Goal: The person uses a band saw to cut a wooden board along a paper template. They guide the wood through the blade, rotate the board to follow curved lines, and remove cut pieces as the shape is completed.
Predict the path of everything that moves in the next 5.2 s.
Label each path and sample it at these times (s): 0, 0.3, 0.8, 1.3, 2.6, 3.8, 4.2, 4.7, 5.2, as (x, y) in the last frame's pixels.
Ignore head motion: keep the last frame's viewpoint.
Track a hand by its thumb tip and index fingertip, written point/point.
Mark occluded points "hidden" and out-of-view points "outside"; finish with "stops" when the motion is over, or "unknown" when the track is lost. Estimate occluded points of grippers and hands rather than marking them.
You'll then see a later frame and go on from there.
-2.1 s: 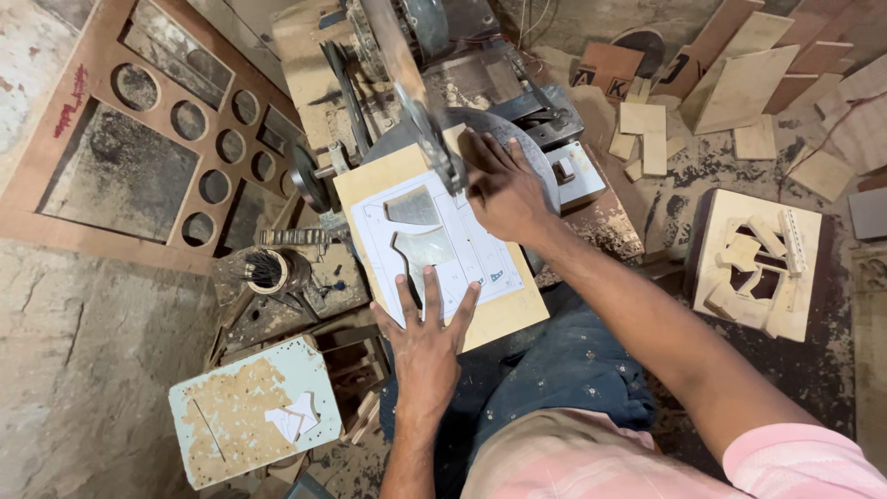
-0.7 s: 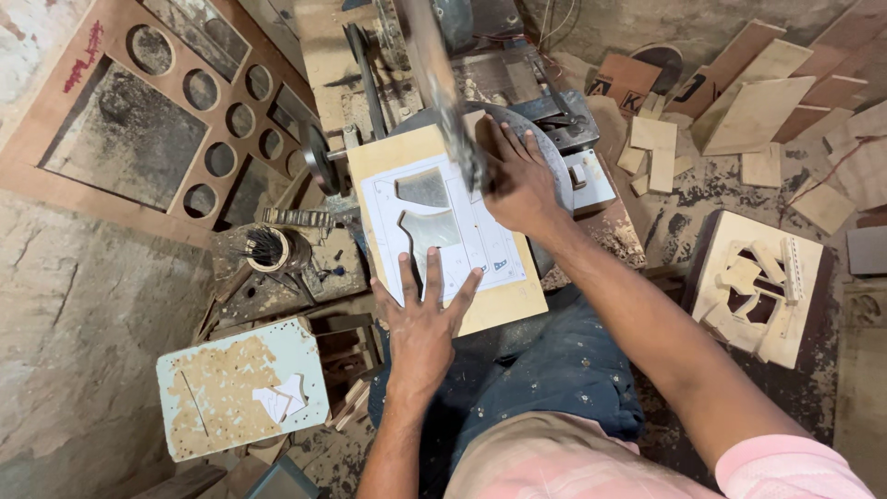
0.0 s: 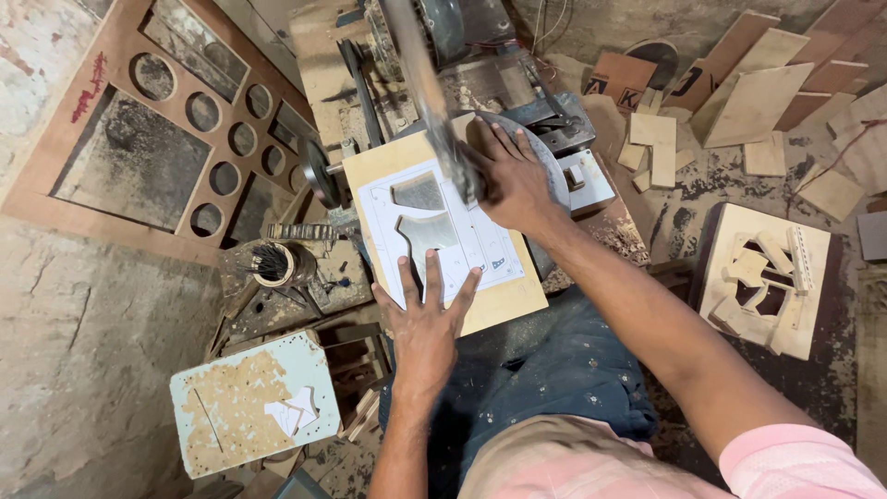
plywood board with paper template: (443, 233) (442, 230) (443, 227) (443, 222) (447, 224) (511, 136) (526, 165) (541, 190) (475, 229)
narrow cut-out wood strip: hidden hidden hidden hidden hidden hidden (358, 287) (289, 375) (285, 377)
left hand: (434, 315)/(478, 269) (435, 310)/(480, 266) (437, 306)/(480, 261) (438, 299)/(481, 254) (462, 303)/(486, 254) (544, 203)/(515, 184) (399, 314)/(381, 314) (322, 341)/(298, 367) (491, 223)/(472, 198)
right hand: (482, 178)/(460, 137) (479, 178)/(460, 131) (487, 182)/(464, 135) (480, 177)/(466, 129) (571, 139)/(576, 132) (636, 193)/(611, 217) (654, 214)/(633, 228) (653, 243)/(641, 256) (501, 76)/(475, 65)

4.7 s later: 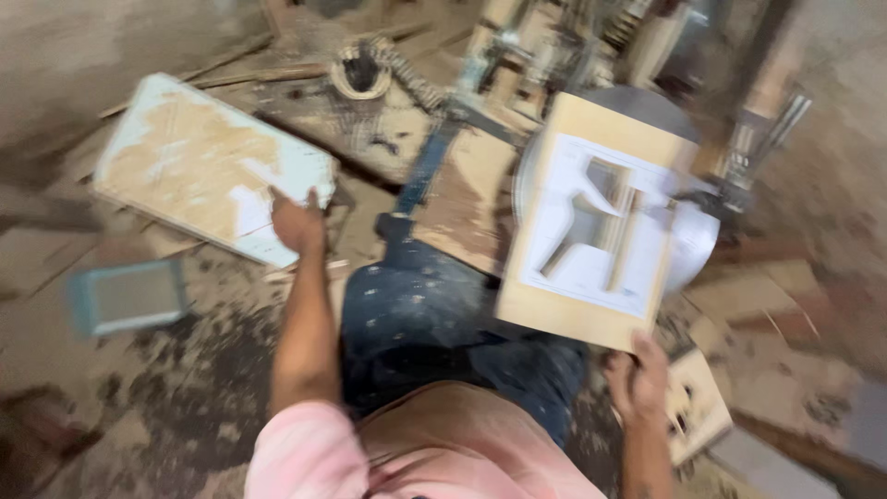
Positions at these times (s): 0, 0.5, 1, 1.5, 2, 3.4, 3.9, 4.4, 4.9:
plywood board with paper template: (599, 225) (566, 213) (543, 207) (552, 203) (566, 207) (730, 161) (703, 157) (582, 197) (545, 188)
metal saw blade clamp with lever: (732, 187) (725, 195) (742, 207) (717, 203) (818, 189) stops
left hand: (312, 177)/(269, 179) (584, 221)/(587, 187) (619, 197)/(608, 192) (624, 192)/(617, 188) (535, 186)/(532, 149) (657, 210)/(657, 200) (658, 207)/(660, 197) (639, 205)/(644, 186) (495, 192)/(486, 147)
right hand: (642, 332)/(622, 333) (739, 124)/(722, 93) (642, 240)/(640, 234) (714, 120)/(779, 92) (736, 190)/(764, 178) (731, 239)/(651, 231) (696, 241)/(653, 232) (671, 217)/(643, 209) (617, 228)/(616, 206)

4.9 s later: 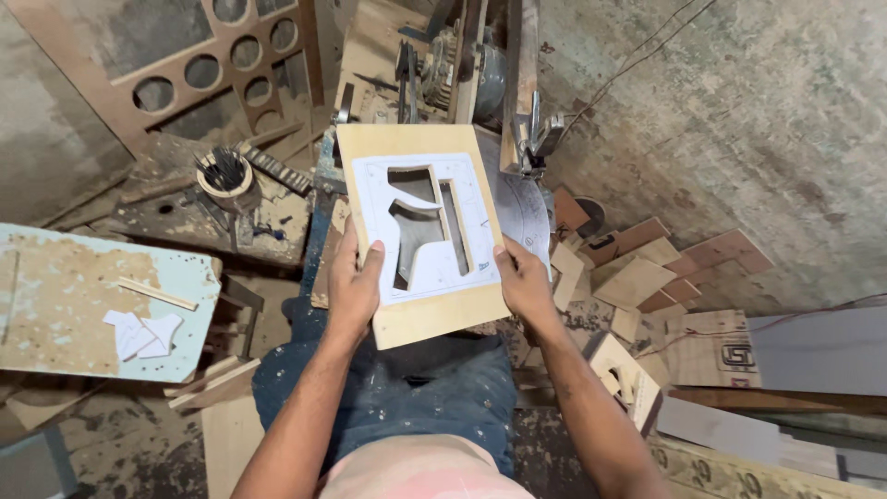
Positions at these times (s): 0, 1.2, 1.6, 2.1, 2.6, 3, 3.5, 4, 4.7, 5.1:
plywood board with paper template: (424, 230) (404, 231) (407, 234) (405, 231) (412, 231) (392, 229) (392, 214) (395, 218) stops
metal saw blade clamp with lever: (536, 150) (536, 150) (503, 194) (505, 195) (525, 194) (504, 182) stops
left hand: (379, 244)/(361, 208) (466, 228)/(456, 195) (477, 227)/(474, 200) (468, 213)/(474, 201) (470, 265)/(462, 220) (411, 333)/(426, 276) (402, 228)/(405, 201) (430, 218)/(438, 184) (439, 220)/(450, 184) (440, 218)/(450, 184)
right hand: (496, 247)/(491, 230) (517, 177)/(535, 148) (489, 124)/(518, 114) (481, 131)/(516, 112) (505, 227)/(504, 221) (466, 142)/(475, 153) (504, 285)/(518, 243) (529, 245)/(537, 234) (446, 293)/(472, 250) (449, 290)/(472, 248)

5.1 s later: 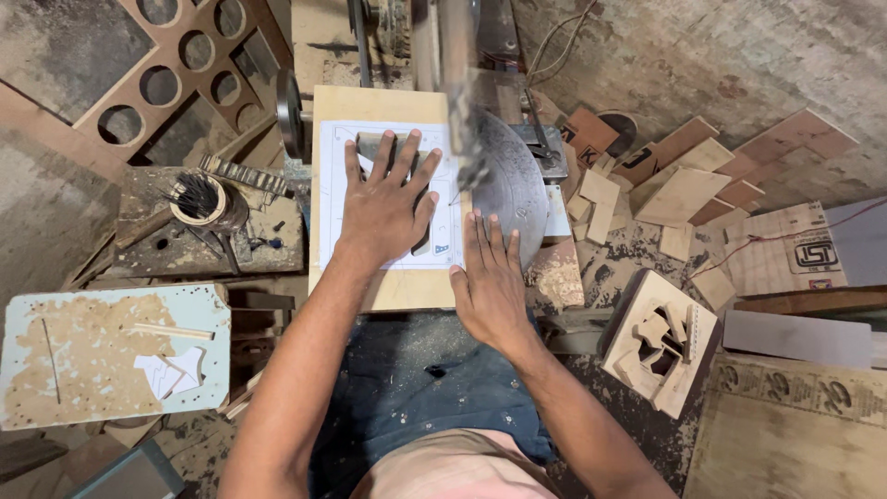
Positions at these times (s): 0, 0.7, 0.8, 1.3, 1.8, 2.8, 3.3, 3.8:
left hand: (432, 193)/(436, 151) (429, 196)/(431, 155) (428, 196)/(430, 154) (415, 198)/(416, 155) (415, 195)/(415, 152) (414, 187)/(415, 145) (418, 182)/(420, 141) (417, 177)/(418, 136)
right hand: (458, 269)/(475, 217) (457, 270)/(475, 220) (458, 269)/(476, 220) (446, 266)/(462, 217) (445, 262)/(461, 213) (444, 255)/(460, 208) (448, 249)/(465, 204) (446, 247)/(463, 200)

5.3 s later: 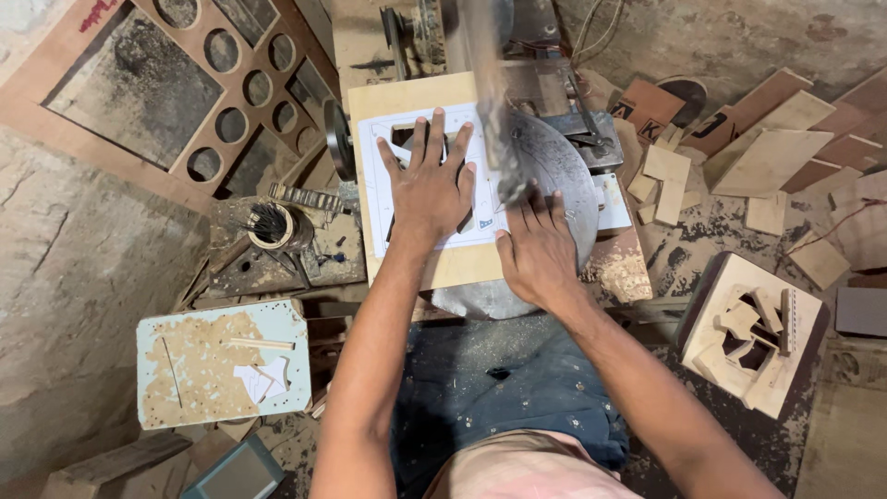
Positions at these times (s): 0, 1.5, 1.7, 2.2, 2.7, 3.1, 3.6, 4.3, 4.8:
plywood board with paper template: (432, 183) (410, 209) (411, 217) (417, 245) (421, 248) (421, 244) (424, 243) (445, 264) (481, 288)
left hand: (467, 166)/(465, 125) (436, 186)/(410, 143) (433, 197)/(404, 151) (471, 224)/(473, 176) (472, 217)/(463, 178) (471, 214)/(462, 172) (469, 211)/(459, 170) (462, 226)/(444, 182) (469, 254)/(438, 210)
right hand: (503, 236)/(514, 195) (501, 244)/(509, 203) (510, 236)/(510, 204) (518, 220)/(511, 199) (519, 210)/(520, 198) (519, 203)/(514, 186) (514, 197)/(518, 176) (512, 247)/(521, 208) (511, 229)/(517, 198)

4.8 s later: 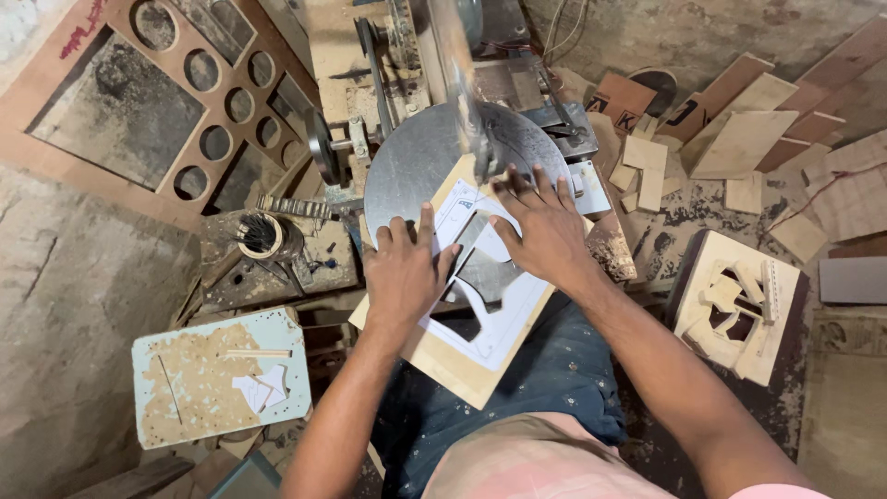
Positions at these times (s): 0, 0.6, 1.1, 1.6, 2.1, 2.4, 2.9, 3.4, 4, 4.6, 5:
plywood board with paper template: (471, 281) (516, 265) (521, 256) (505, 264) (518, 254) (514, 250) (515, 249) (523, 243) (527, 240) (522, 236) (522, 233)
left hand: (456, 248)/(424, 208) (487, 260)/(433, 223) (451, 211)/(442, 175) (436, 219)/(428, 177) (446, 209)/(440, 166) (446, 212)/(439, 168) (446, 209)/(439, 165) (452, 200)/(444, 156) (459, 198)/(449, 153) (456, 193)/(446, 147) (457, 189)/(449, 143)
right hand: (495, 222)/(499, 191) (501, 207)/(498, 188) (498, 204)/(505, 193) (473, 206)/(461, 185) (491, 199)/(508, 187) (567, 283)/(593, 232) (559, 280)/(595, 232) (563, 273)/(598, 224) (572, 272)/(606, 224) (570, 265)/(602, 220) (570, 263)/(602, 218)

